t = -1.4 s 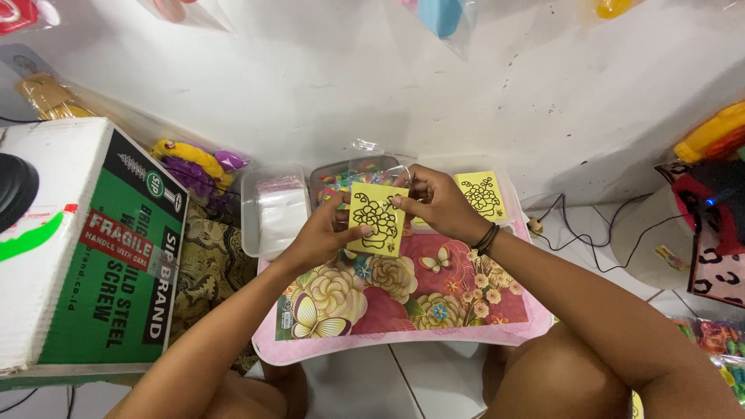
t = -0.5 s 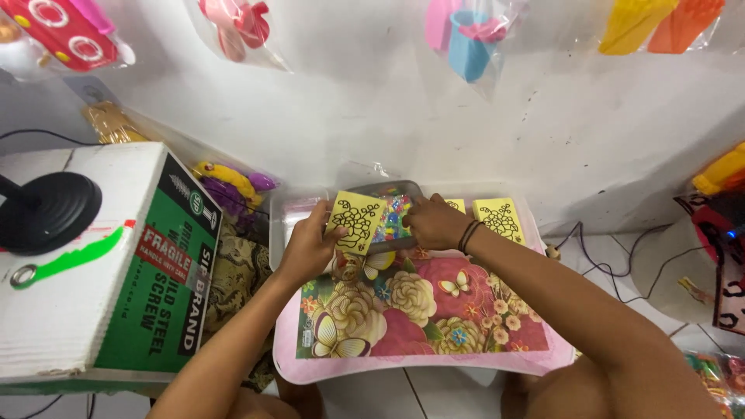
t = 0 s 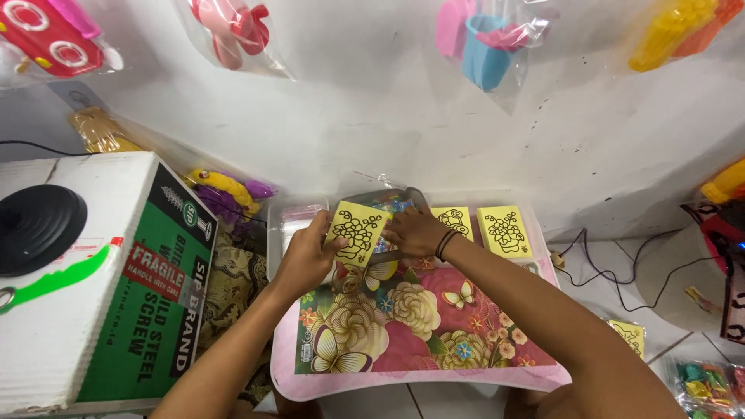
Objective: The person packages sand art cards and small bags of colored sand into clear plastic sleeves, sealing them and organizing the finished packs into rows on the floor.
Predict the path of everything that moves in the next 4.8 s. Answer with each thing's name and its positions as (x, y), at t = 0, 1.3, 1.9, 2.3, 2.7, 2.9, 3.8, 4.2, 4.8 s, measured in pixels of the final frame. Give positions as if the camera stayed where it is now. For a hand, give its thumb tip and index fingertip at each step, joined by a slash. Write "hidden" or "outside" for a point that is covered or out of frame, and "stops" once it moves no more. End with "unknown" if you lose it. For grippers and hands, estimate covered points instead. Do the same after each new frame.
yellow flower sand art card in clear sleeve: (356, 233) (369, 242) (369, 242) (368, 241) (363, 240) (361, 236) (364, 245) (368, 245) (377, 246)
left hand: (345, 239)/(339, 226) (357, 249)/(352, 233) (356, 251)/(352, 233) (356, 253)/(352, 233) (350, 247)/(345, 232) (346, 242)/(341, 229) (350, 249)/(351, 226) (353, 252)/(352, 231) (363, 253)/(364, 231)
right hand: (385, 236)/(398, 240) (375, 268)/(384, 224) (376, 258)/(381, 237) (381, 260)/(408, 261) (391, 249)/(391, 239) (399, 238)/(405, 234) (446, 271)/(444, 270) (440, 282)/(442, 278) (433, 283)/(425, 280)

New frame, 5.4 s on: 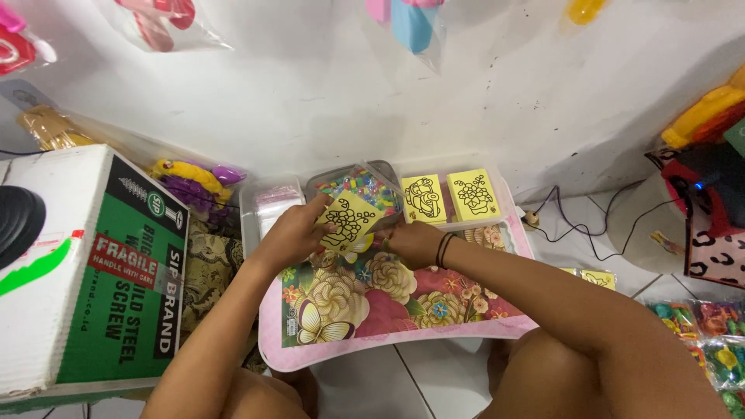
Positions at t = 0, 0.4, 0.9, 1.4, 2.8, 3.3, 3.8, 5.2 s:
yellow flower sand art card in clear sleeve: (347, 221) (344, 229) (351, 242) (366, 255) (372, 257) (372, 256) (379, 259) (360, 217)
bunch of small colored sand bags: hidden hidden hidden hidden (370, 243) (374, 241) (376, 241) (351, 227)
left hand: (330, 229)/(330, 209) (329, 235)/(330, 213) (337, 247)/(340, 221) (351, 257)/(359, 232) (355, 247)/(362, 233) (358, 246)/(362, 232) (368, 249)/(369, 234) (370, 229)/(363, 218)
right hand: (400, 255)/(390, 252) (418, 200)/(404, 197) (413, 197)/(398, 197) (400, 215)/(404, 198) (393, 238)/(389, 227) (391, 238)/(386, 233) (385, 240)/(391, 233) (388, 219)/(387, 214)

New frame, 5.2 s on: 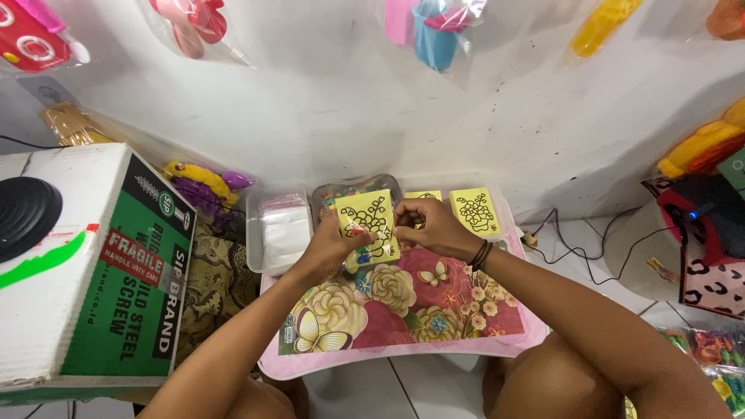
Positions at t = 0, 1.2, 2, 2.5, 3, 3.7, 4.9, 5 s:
bunch of small colored sand bags: (360, 236) (367, 240) (363, 237) (366, 238) (373, 241) (375, 243) (375, 252) (374, 252)
left hand: (379, 239)/(372, 228) (383, 245)/(377, 225) (382, 253)/(369, 220) (382, 252)/(369, 220) (364, 217)/(361, 215) (344, 203)/(351, 202) (358, 223)/(361, 214) (355, 224)/(360, 215)
right hand: (396, 230)/(395, 225) (389, 227)/(395, 227) (387, 229)/(390, 214) (390, 227)/(394, 209) (398, 225)/(401, 216) (393, 222)/(398, 223) (396, 227)/(409, 235) (395, 228)/(409, 236)

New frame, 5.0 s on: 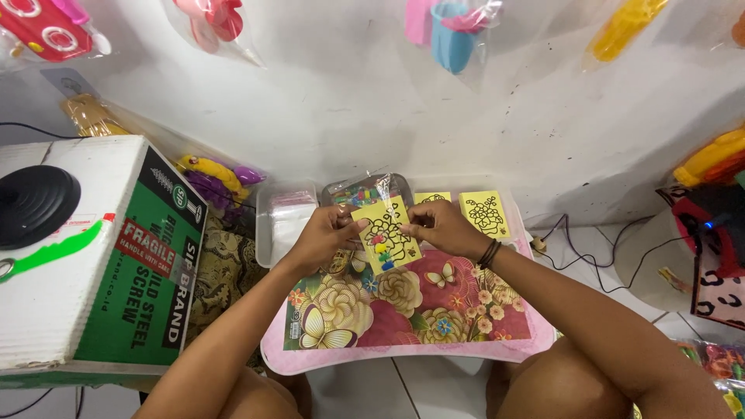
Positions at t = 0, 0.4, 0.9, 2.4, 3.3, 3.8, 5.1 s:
right hand: (403, 228)/(417, 236) (404, 231)/(416, 240) (402, 234)/(399, 189) (401, 244)/(393, 182) (406, 238)/(396, 180) (407, 239)/(397, 180) (400, 239)/(399, 172)

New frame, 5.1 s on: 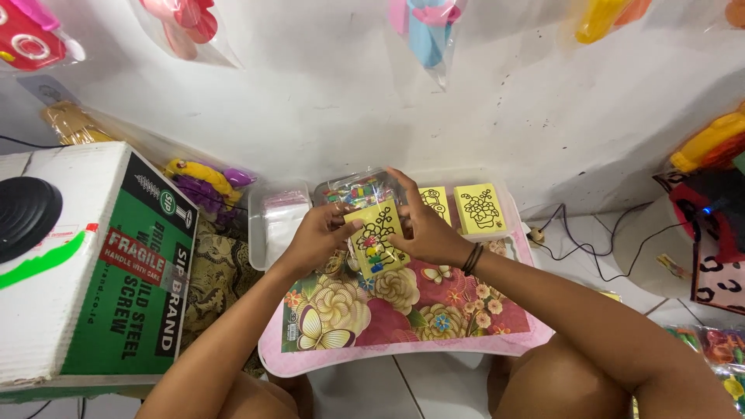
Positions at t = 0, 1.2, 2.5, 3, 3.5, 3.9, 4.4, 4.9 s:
bunch of small colored sand bags: (372, 254) (371, 254) (373, 241) (375, 240) (376, 234) (371, 238) (374, 253) (366, 238)
left hand: (359, 224)/(361, 215) (358, 224)/(363, 216) (349, 211)/(342, 197) (346, 214)/(352, 202) (349, 215)/(350, 212) (342, 216)/(347, 213) (356, 224)/(355, 207) (377, 239)/(352, 176)
right hand: (393, 236)/(389, 167) (390, 237)/(390, 166) (402, 215)/(389, 181) (403, 215)/(390, 193) (403, 208)/(398, 205) (399, 208)/(394, 207) (403, 207)/(394, 210) (403, 198)/(394, 198)

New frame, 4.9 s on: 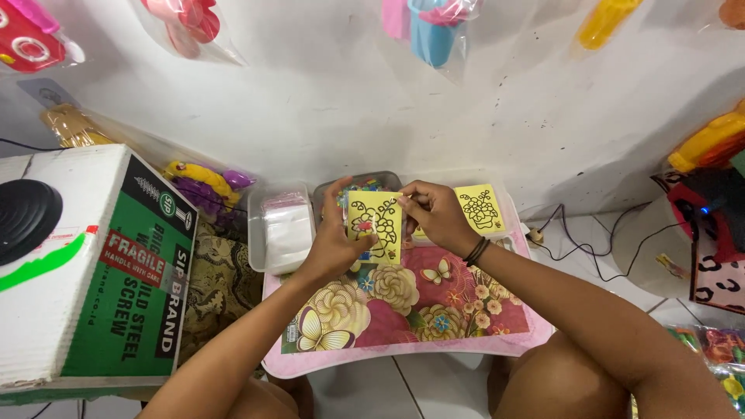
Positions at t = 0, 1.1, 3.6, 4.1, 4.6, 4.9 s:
yellow flower sand art card in clear sleeve: (375, 227) (377, 236) (369, 241) (374, 247) (379, 247) (384, 247)
bunch of small colored sand bags: (365, 239) (368, 251) (362, 254) (367, 261) (371, 261) (377, 260)
left hand: (376, 239)/(351, 178) (361, 205)/(340, 180) (351, 221)/(349, 198) (356, 223)/(356, 201) (362, 224)/(360, 202) (369, 222)/(371, 200)

